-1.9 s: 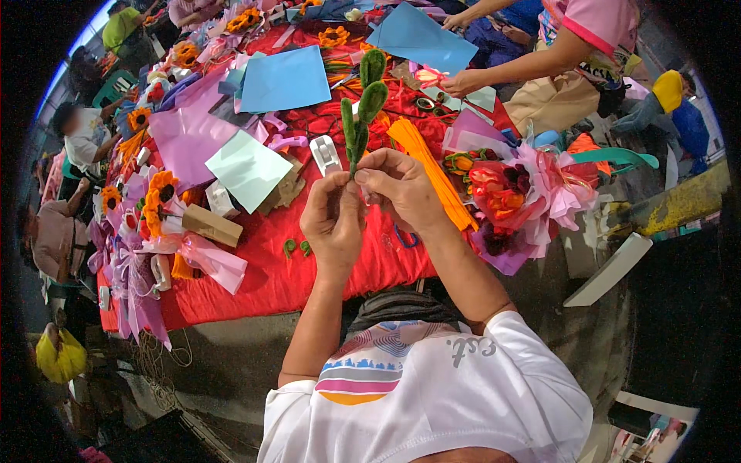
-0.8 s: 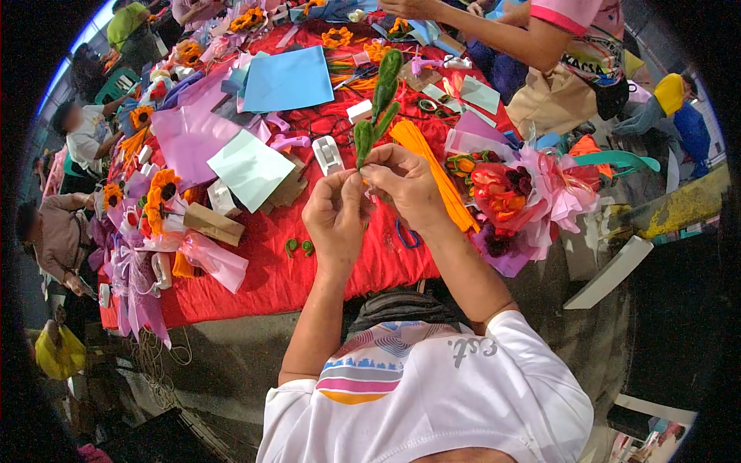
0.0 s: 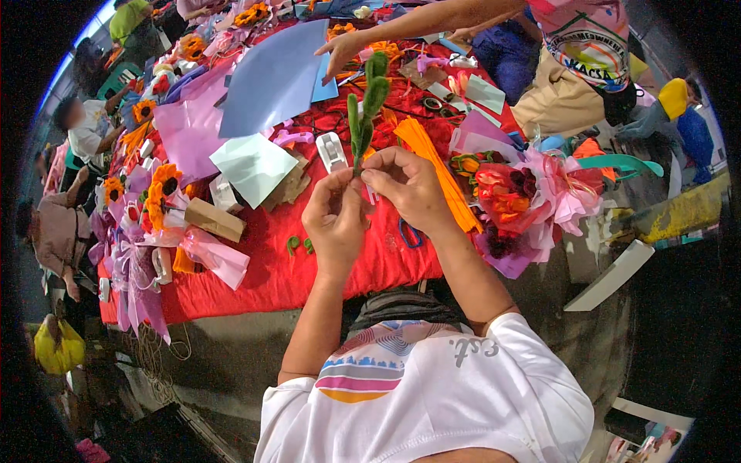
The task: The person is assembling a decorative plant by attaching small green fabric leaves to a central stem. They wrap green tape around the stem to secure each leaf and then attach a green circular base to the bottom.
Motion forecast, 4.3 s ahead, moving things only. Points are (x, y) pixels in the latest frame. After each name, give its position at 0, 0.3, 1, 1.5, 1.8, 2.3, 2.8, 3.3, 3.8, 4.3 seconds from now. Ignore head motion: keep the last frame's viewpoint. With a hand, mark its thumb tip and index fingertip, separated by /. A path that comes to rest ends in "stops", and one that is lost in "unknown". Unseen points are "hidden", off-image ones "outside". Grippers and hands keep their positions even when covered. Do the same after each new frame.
green leafy stem: (365, 116) (367, 120) (360, 127) (366, 127) (355, 125) (360, 127) (354, 121) (382, 139) (370, 150) (372, 155)
left hand: (357, 183)/(353, 174) (357, 183)/(358, 176) (352, 184)/(355, 179) (352, 188)/(352, 182) (353, 187)/(348, 179) (351, 187)/(355, 181) (351, 184)/(349, 180) (368, 194)/(365, 186) (362, 203)/(362, 200) (362, 208)/(359, 204)
right hand: (369, 174)/(368, 170) (367, 173)/(366, 172) (367, 177)/(364, 171) (364, 177)/(362, 177) (362, 173)/(363, 168) (364, 176)/(358, 170) (362, 174)/(358, 170) (378, 184)/(375, 178) (370, 194)/(371, 189) (376, 201)/(373, 194)

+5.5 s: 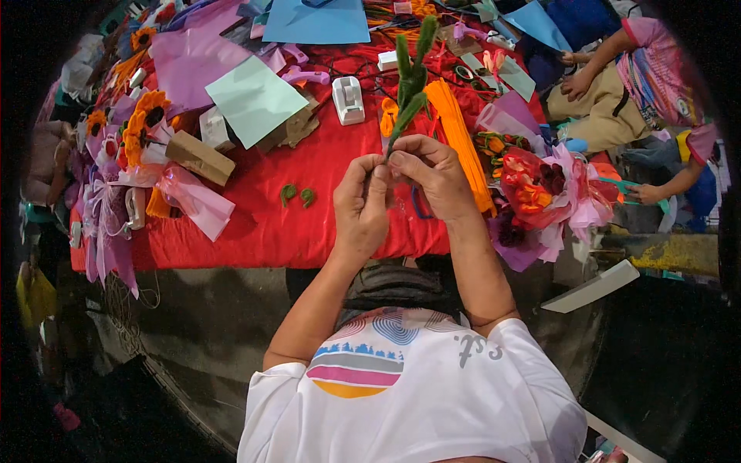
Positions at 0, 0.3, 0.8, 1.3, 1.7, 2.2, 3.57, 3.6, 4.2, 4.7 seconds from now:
green leafy stem: (409, 98) (409, 99) (435, 120) (414, 125) (404, 123) (408, 102) (332, 134) stops
small round green fabric leaf: (288, 192) (288, 192) (288, 192) (288, 191) (287, 186) (366, 157) (302, 177) (303, 177) (329, 173) (331, 172)
left hand: (384, 168)/(389, 164) (380, 170)/(389, 169) (329, 211)/(324, 206) (283, 187)/(275, 186) (284, 183)/(280, 185) (352, 151)/(349, 150) (295, 177)/(291, 176) (297, 176)/(292, 174) (311, 173)/(312, 168) (319, 180)/(323, 182)
right hand: (399, 156)/(392, 151) (398, 160)/(390, 156) (412, 170)/(409, 168) (404, 179)/(402, 177) (389, 179)/(386, 177) (392, 164)/(386, 160) (338, 174)/(341, 171) (339, 175)/(342, 171) (340, 178)/(337, 175) (342, 171)/(337, 176)

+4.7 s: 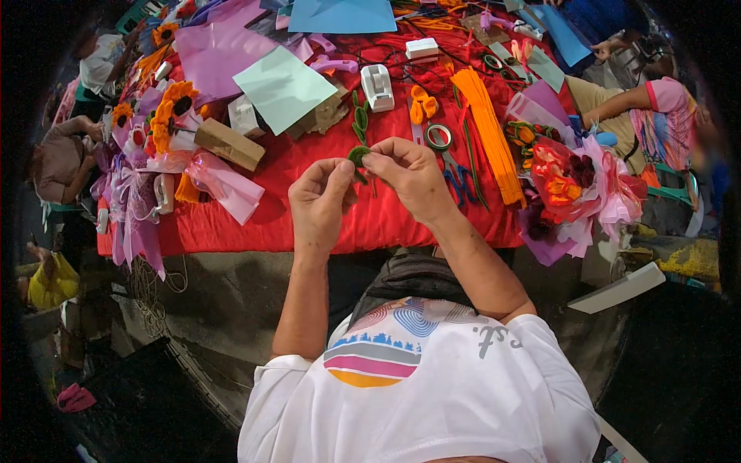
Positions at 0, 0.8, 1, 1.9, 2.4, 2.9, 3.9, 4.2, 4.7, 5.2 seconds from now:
green leafy stem: (360, 120) (360, 120) (360, 120) (360, 120) (360, 120) (360, 120) (378, 88) (391, 84) (388, 78) (397, 76)
small round green fabric leaf: (359, 156) (366, 158) (371, 149) (375, 156) (399, 141) (386, 136) (394, 118) (395, 116) (402, 113) (406, 116)
left hand: (347, 165)/(351, 166) (356, 165)/(359, 167) (360, 165)/(364, 167) (367, 172)/(370, 172) (359, 162)/(355, 164) (368, 160)/(363, 165) (378, 146)/(376, 145) (381, 144)/(382, 140) (386, 140)/(387, 137) (388, 139)/(391, 134)
right hand: (370, 156)/(365, 161) (376, 155)/(371, 159) (378, 148)/(374, 154) (385, 173)/(383, 175) (401, 153)/(401, 158) (386, 146)/(385, 151) (397, 137)/(395, 140) (395, 135)/(396, 139) (399, 131)/(399, 134) (403, 128)/(401, 129)

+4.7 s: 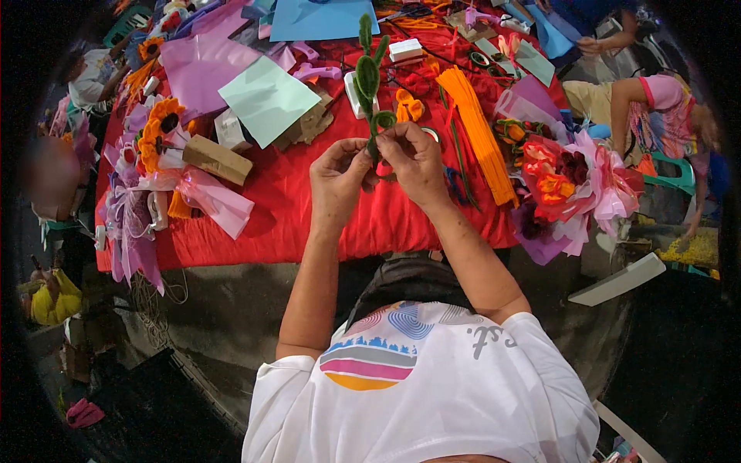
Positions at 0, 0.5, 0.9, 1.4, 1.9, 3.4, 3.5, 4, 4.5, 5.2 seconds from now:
green leafy stem: (368, 86) (376, 82) (383, 81) (387, 82) (380, 79) (366, 81) (363, 80) (352, 83) (358, 90) (359, 95)
small round green fabric leaf: (383, 120) (388, 123) (390, 124) (397, 126) (397, 123) (393, 124) (389, 123) (375, 117) (386, 124) (393, 126)
left hand: (369, 150)/(370, 146) (371, 148)/(374, 142) (372, 149)/(374, 144) (376, 154)/(377, 148) (371, 140)/(372, 139) (380, 128)/(374, 129) (378, 128)/(373, 131) (373, 125)/(369, 130) (378, 132)/(373, 134) (384, 141)/(381, 140)
right hand: (382, 139)/(383, 142) (386, 136)/(384, 137) (383, 138)/(383, 138) (390, 139)/(385, 134) (392, 137)/(388, 136) (393, 139)/(381, 133) (392, 140)/(380, 140) (380, 157)/(387, 145) (395, 150)/(395, 145) (398, 140)/(395, 137)

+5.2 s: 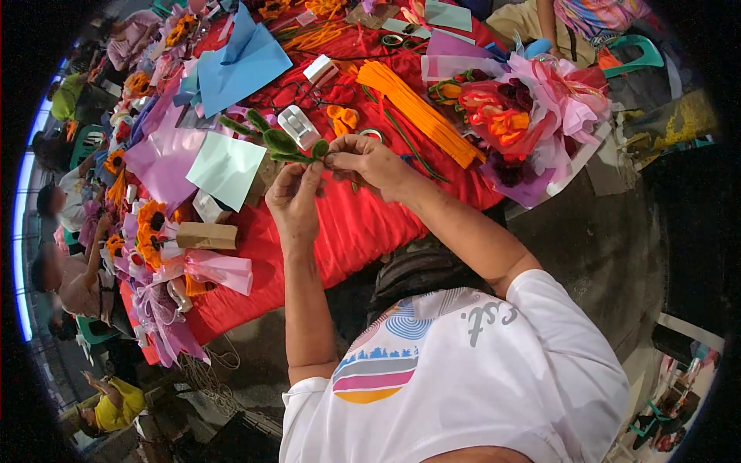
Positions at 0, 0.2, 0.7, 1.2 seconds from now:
green leafy stem: (276, 140) (276, 140) (272, 111) (300, 56)
small round green fabric leaf: (320, 149) (322, 150) (318, 139) (326, 105)
left hand: (317, 166)/(314, 166) (318, 168)/(313, 170) (311, 161)/(304, 153) (307, 130)/(292, 119)
right hand: (330, 159)/(326, 157) (329, 159)/(326, 159) (322, 151)/(306, 148) (324, 119)/(308, 109)

